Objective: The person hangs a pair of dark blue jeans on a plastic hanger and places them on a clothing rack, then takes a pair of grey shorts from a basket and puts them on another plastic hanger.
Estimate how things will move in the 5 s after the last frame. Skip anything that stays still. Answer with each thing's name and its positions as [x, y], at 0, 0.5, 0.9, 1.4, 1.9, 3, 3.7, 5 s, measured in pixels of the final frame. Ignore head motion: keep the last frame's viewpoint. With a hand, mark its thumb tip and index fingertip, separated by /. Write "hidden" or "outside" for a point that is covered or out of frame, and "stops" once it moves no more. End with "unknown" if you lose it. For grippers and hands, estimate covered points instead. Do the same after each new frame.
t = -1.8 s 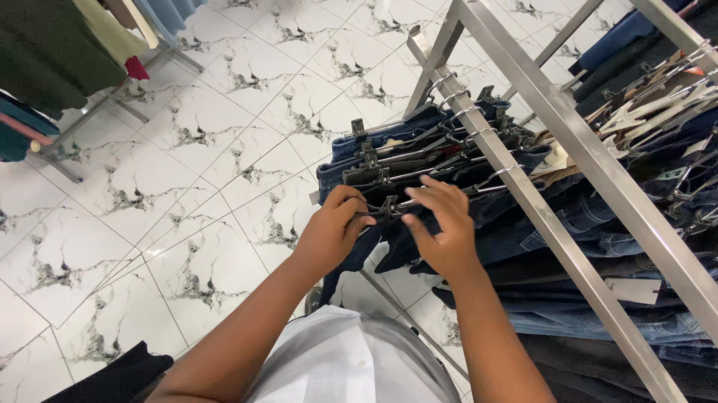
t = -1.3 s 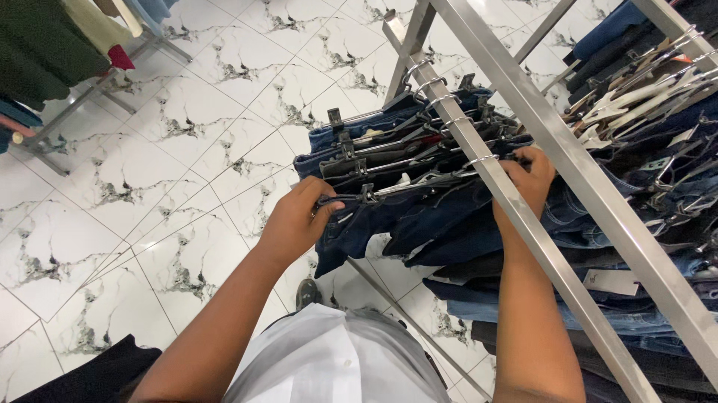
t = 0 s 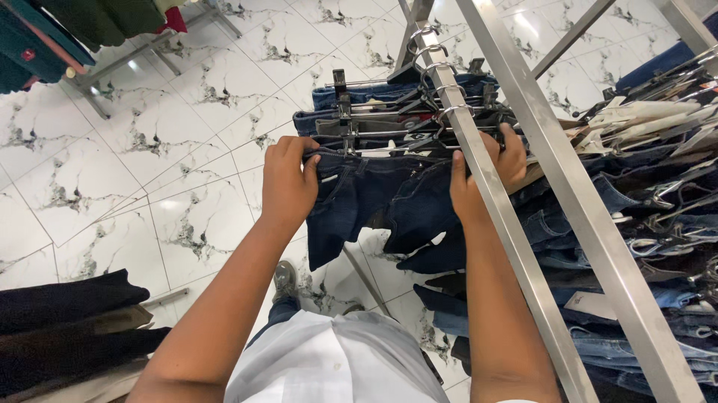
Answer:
dark blue jeans: [387, 199] [369, 206] stops
left hand: [315, 152]/[315, 145] [305, 191]/[285, 169] [307, 257]/[312, 247] [325, 264]/[338, 258] outside outside outside outside
right hand: [456, 149]/[475, 132] [448, 233]/[446, 214] [422, 390]/[423, 380] outside outside outside outside outside

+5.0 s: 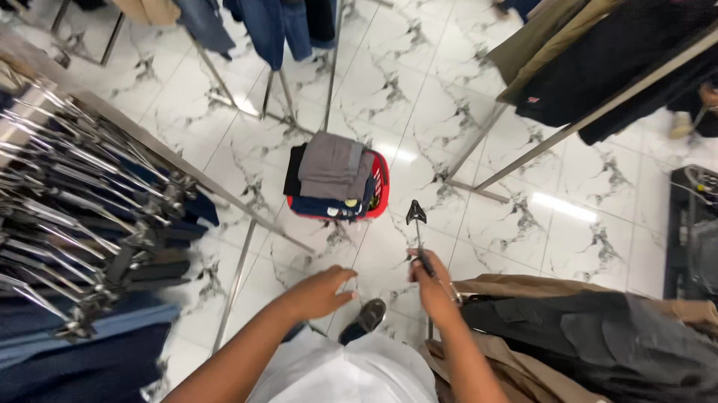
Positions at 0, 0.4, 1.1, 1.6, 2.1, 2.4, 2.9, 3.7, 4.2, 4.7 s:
grey shorts: [334, 168] [334, 168] [338, 166] [339, 160] [337, 175] [317, 219] [290, 268] [276, 221] [306, 207] [309, 212]
black and metal clip hanger: [424, 257] [445, 237] [418, 190] [420, 179] [438, 198] [441, 210] [400, 226] [346, 188] [339, 184] [339, 184]
left hand: [353, 294]/[355, 277] [349, 243]/[352, 242] [331, 178]/[332, 191] [327, 168]/[327, 179] [309, 187]/[313, 195] [295, 212]/[290, 230] [262, 265]/[266, 274] [250, 233]/[258, 235] [273, 215]/[288, 217] [332, 259]/[334, 261]
right hand: [416, 261]/[409, 252] [437, 240]/[428, 235] [417, 203]/[411, 204] [418, 189]/[413, 191] [433, 199]/[426, 198] [443, 217]/[440, 209] [402, 235]/[387, 223] [356, 210]/[349, 206] [368, 218]/[358, 201] [331, 222]/[326, 185]

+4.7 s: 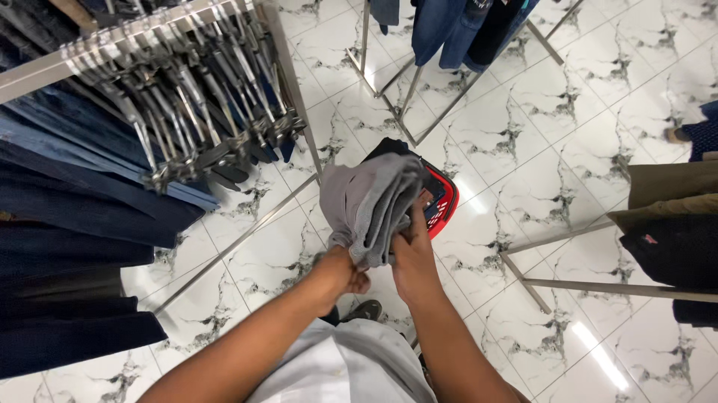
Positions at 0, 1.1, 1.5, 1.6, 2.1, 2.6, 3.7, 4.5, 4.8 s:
grey shorts: [370, 204] [215, 315] [182, 322] [171, 324] [151, 304] [165, 325] [222, 352] [184, 360] [217, 348]
left hand: [361, 254]/[362, 256] [187, 283]/[197, 265] [121, 294]/[126, 279] [112, 298]/[116, 281] [106, 323]/[80, 311] [127, 331]/[106, 319] [130, 329]/[104, 323] [160, 366]/[164, 305] [171, 304]/[164, 300]
right hand: [384, 225]/[400, 191] [258, 321]/[316, 287] [257, 318]/[258, 292] [247, 314]/[256, 292] [210, 339]/[224, 313] [239, 336]/[248, 362] [371, 325]/[367, 369] [243, 367]/[234, 339] [284, 359]/[275, 365]

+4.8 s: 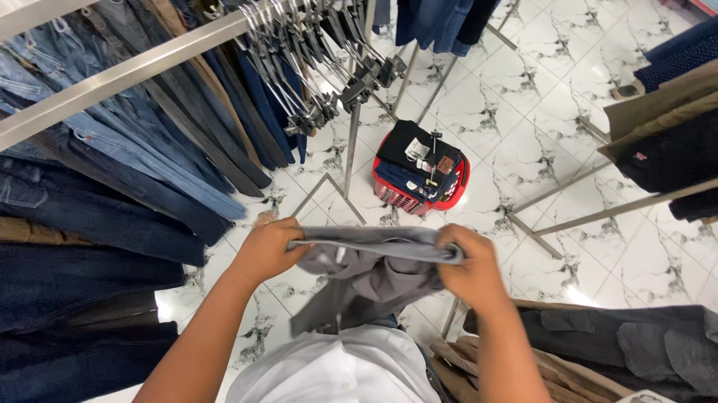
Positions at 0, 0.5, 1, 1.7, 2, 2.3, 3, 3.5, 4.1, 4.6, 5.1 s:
grey shorts: [370, 266] [366, 247] [368, 240] [409, 230] [442, 199] [440, 159] [411, 141] [443, 146] [406, 198] [332, 259] [327, 281]
black and metal clip hanger: [432, 160] [432, 160] [432, 160] [432, 160] [432, 160] [432, 160] [430, 175] [483, 163] [458, 227] [401, 252] [366, 248]
left hand: [308, 249]/[299, 248] [323, 232]/[283, 236] [309, 210]/[277, 218] [355, 209]/[342, 189] [410, 176]/[417, 177] [413, 164]/[428, 159] [390, 164]/[409, 150] [406, 156]/[426, 149] [393, 169]/[399, 174] [359, 222]/[356, 235] [356, 239]/[340, 255]
right hand: [438, 254]/[439, 253] [470, 248]/[455, 250] [450, 235]/[458, 246] [499, 222]/[499, 234] [491, 201]/[488, 206] [479, 170]/[471, 173] [423, 182]/[422, 183] [482, 169]/[486, 163] [472, 220]/[446, 212] [410, 250]/[396, 257] [373, 242]/[370, 212]

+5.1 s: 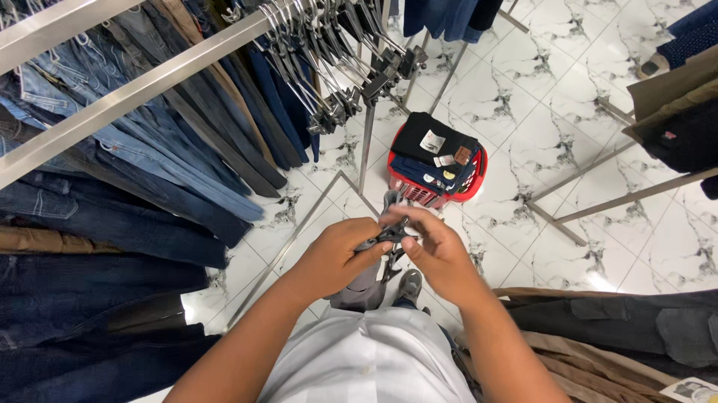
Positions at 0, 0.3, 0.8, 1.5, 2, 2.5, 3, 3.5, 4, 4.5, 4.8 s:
grey shorts: [365, 280] [361, 285] [363, 288] [369, 300] [370, 293] [352, 253] [374, 264] [429, 249] [409, 262] [434, 286] [432, 287]
black and metal clip hanger: [398, 244] [396, 246] [420, 244] [399, 257] [408, 269] [363, 230] [364, 265] [412, 247] [386, 258] [387, 258] [393, 258]
left hand: [392, 236]/[375, 253] [381, 245]/[370, 258] [377, 252]/[377, 255] [379, 248]/[381, 249] [365, 270]/[359, 268] [260, 210]/[258, 208] [280, 237]/[281, 215] [455, 314]/[461, 298] [442, 304]/[445, 264] [430, 265]/[432, 239] [427, 256]/[431, 237]
right hand: [407, 238]/[400, 207] [404, 251]/[393, 222] [406, 246]/[410, 231] [397, 267]/[397, 231] [427, 215]/[427, 189] [457, 208]/[459, 202] [433, 237]/[433, 236] [447, 229]/[444, 228] [455, 252]/[455, 259] [450, 252]/[446, 263] [449, 251]/[449, 261]

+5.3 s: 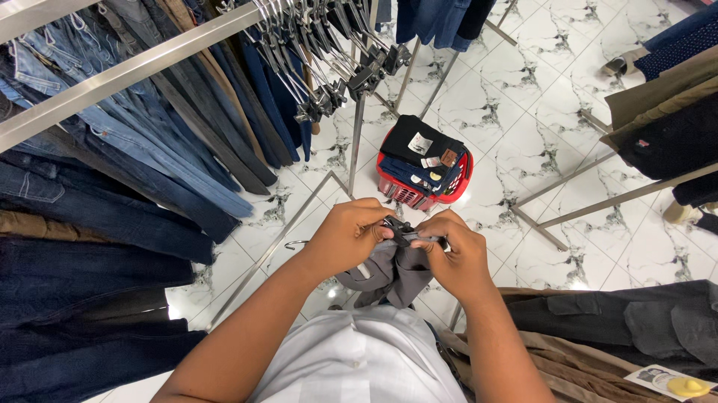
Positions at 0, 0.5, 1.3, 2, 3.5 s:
grey shorts: [390, 269] [396, 270] [401, 257] [350, 237] [298, 258]
black and metal clip hanger: [370, 237] [377, 237] [384, 223] [352, 207] [337, 233]
left hand: [394, 226]/[400, 216] [398, 242]/[398, 207] [321, 219]/[326, 215] [227, 178]/[239, 179] [242, 186]/[251, 187]
right hand: [412, 235]/[420, 236] [411, 236]/[423, 234] [471, 235]/[489, 233] [451, 243]/[466, 245] [346, 235]/[338, 222]

